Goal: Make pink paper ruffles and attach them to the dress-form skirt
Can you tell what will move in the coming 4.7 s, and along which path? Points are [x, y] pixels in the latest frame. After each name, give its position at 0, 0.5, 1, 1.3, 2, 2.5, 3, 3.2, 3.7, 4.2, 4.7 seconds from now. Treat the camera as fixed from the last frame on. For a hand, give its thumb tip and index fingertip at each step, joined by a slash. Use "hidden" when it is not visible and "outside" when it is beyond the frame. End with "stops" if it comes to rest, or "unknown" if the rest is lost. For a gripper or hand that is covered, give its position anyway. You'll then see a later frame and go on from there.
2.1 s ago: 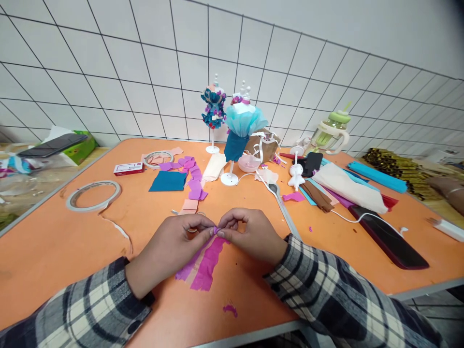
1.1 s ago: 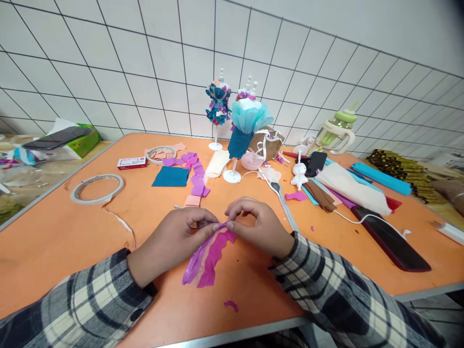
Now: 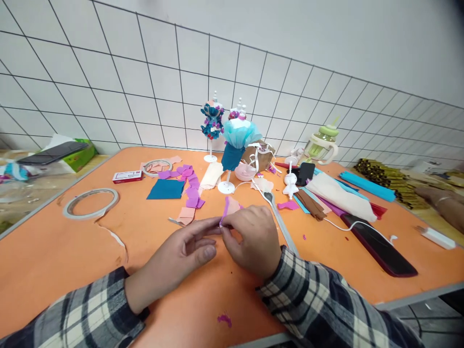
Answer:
pink and purple layered crepe paper ruffle: [229, 210] [218, 216] [224, 221] [225, 218] [210, 250] [214, 261] [220, 234] [220, 248] [221, 252] stops
left hand: [219, 244]/[223, 222] [218, 233]/[219, 223] [217, 243]/[224, 224] [216, 238]/[220, 228] [215, 238]/[202, 249] [220, 247]/[215, 253] [209, 230]/[202, 240] [216, 242]/[209, 252] [216, 240]/[214, 245] [209, 232]/[210, 236] [206, 233]/[208, 236]
right hand: [226, 224]/[226, 226] [216, 236]/[213, 227] [225, 222]/[226, 226] [232, 219]/[233, 221] [229, 226]/[235, 209] [216, 244]/[216, 240] [236, 211]/[230, 211] [222, 228]/[217, 218] [216, 237]/[215, 231] [218, 238]/[218, 237] [214, 239]/[212, 239]

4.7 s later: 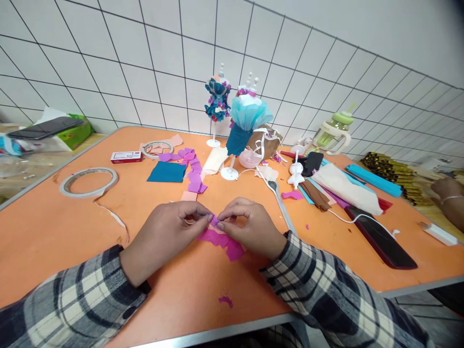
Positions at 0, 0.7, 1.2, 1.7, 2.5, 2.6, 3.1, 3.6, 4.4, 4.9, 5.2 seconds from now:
pink and purple layered crepe paper ruffle: [220, 238] [221, 239] [222, 240] [219, 235] [221, 238] [221, 239] [224, 234] [225, 225] [220, 230] [217, 235] [215, 232]
left hand: [209, 217]/[210, 221] [214, 221]/[215, 225] [218, 223]/[217, 228] [212, 213]/[213, 217] [215, 217]/[212, 216] [215, 218]/[213, 220] [219, 224]/[222, 201] [218, 215]/[214, 216] [220, 213]/[215, 217] [218, 214]/[216, 216] [215, 212]/[213, 216]
right hand: [217, 224]/[214, 224] [216, 225]/[217, 224] [219, 226]/[219, 225] [217, 226]/[217, 225] [213, 222]/[216, 222] [213, 223]/[217, 223] [217, 220]/[222, 218] [222, 211]/[230, 208] [217, 216]/[226, 214] [215, 221]/[222, 218] [212, 225]/[216, 213]

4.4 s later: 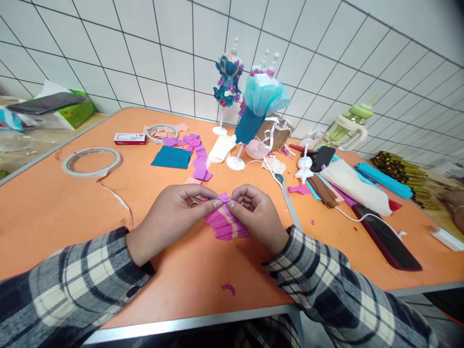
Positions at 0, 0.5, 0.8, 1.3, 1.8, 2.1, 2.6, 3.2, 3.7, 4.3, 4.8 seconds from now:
right hand: [223, 204]/[232, 203] [221, 209]/[227, 207] [218, 213]/[221, 201] [222, 209]/[225, 211] [221, 209]/[220, 207] [224, 209]/[223, 209] [222, 209]/[223, 205] [218, 211]/[221, 208] [219, 208]/[223, 206] [223, 208]/[222, 206] [228, 208]/[227, 206]

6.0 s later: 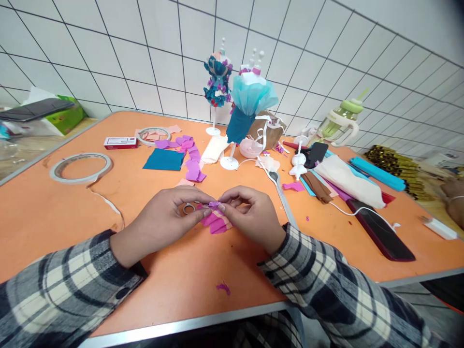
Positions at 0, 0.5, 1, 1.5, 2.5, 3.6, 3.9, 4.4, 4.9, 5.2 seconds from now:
pink and purple layered crepe paper ruffle: [215, 218] [221, 211] [218, 214] [214, 223] [207, 214] [209, 220] [210, 220] [208, 215] [209, 218] [207, 215]
left hand: [212, 208]/[216, 207] [215, 205]/[211, 206] [218, 207]/[214, 185] [216, 206]/[217, 208] [208, 198]/[207, 203] [210, 204]/[211, 207] [209, 202]/[211, 206] [207, 196]/[207, 201] [208, 200]/[208, 204] [207, 201]/[208, 205]
right hand: [219, 207]/[220, 202] [224, 198]/[228, 197] [218, 202]/[223, 201] [207, 211]/[222, 203] [207, 212]/[211, 209] [215, 208]/[215, 208] [214, 208]/[213, 207] [216, 209]/[217, 192] [214, 208]/[215, 208] [209, 210]/[211, 210]

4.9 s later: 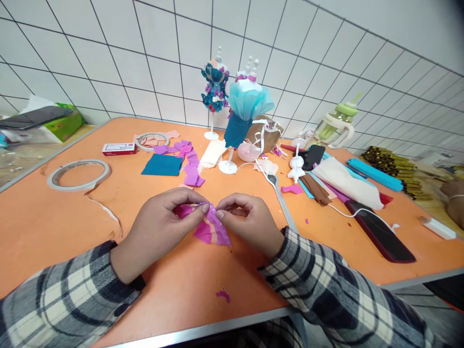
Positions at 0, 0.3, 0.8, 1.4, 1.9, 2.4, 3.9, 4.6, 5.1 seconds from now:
pink and purple layered crepe paper ruffle: [208, 224] [207, 220] [208, 225] [208, 225] [209, 228] [210, 223] [219, 211] [210, 222] [211, 226]
left hand: [207, 206]/[208, 209] [206, 206]/[207, 210] [207, 209]/[208, 213] [208, 209]/[209, 213] [209, 208]/[208, 212] [208, 206]/[208, 210] [206, 211]/[202, 212] [196, 232]/[207, 195] [201, 228]/[201, 215]
right hand: [213, 213]/[214, 213] [208, 216]/[211, 216] [211, 215]/[207, 212] [214, 217]/[207, 218] [214, 213]/[211, 212] [217, 214]/[215, 210] [215, 214]/[212, 202] [222, 221]/[216, 230] [217, 217]/[219, 216]

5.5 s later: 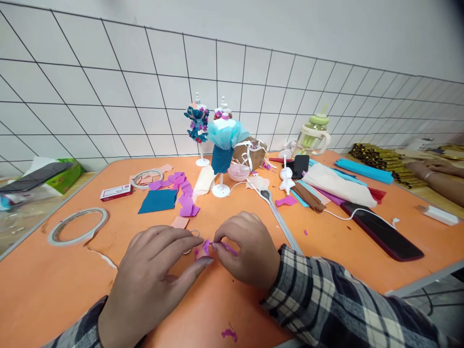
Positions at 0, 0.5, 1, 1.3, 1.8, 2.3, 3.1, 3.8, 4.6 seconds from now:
pink and purple layered crepe paper ruffle: [207, 249] [213, 250] [212, 255] [207, 263] [213, 262] [210, 259] [213, 262] [217, 269] [220, 283]
left hand: [204, 256]/[201, 244] [208, 255]/[207, 245] [201, 253]/[208, 250] [201, 252]/[204, 256] [204, 250]/[205, 253] [204, 250]/[205, 252] [202, 251]/[203, 252] [207, 246]/[207, 258] [213, 266]/[209, 271]
right hand: [216, 243]/[216, 245] [215, 244]/[215, 246] [207, 256]/[211, 251] [209, 254]/[210, 252] [212, 252]/[211, 253] [206, 254]/[209, 250] [211, 253]/[214, 250] [209, 256]/[211, 250] [210, 267]/[212, 263]

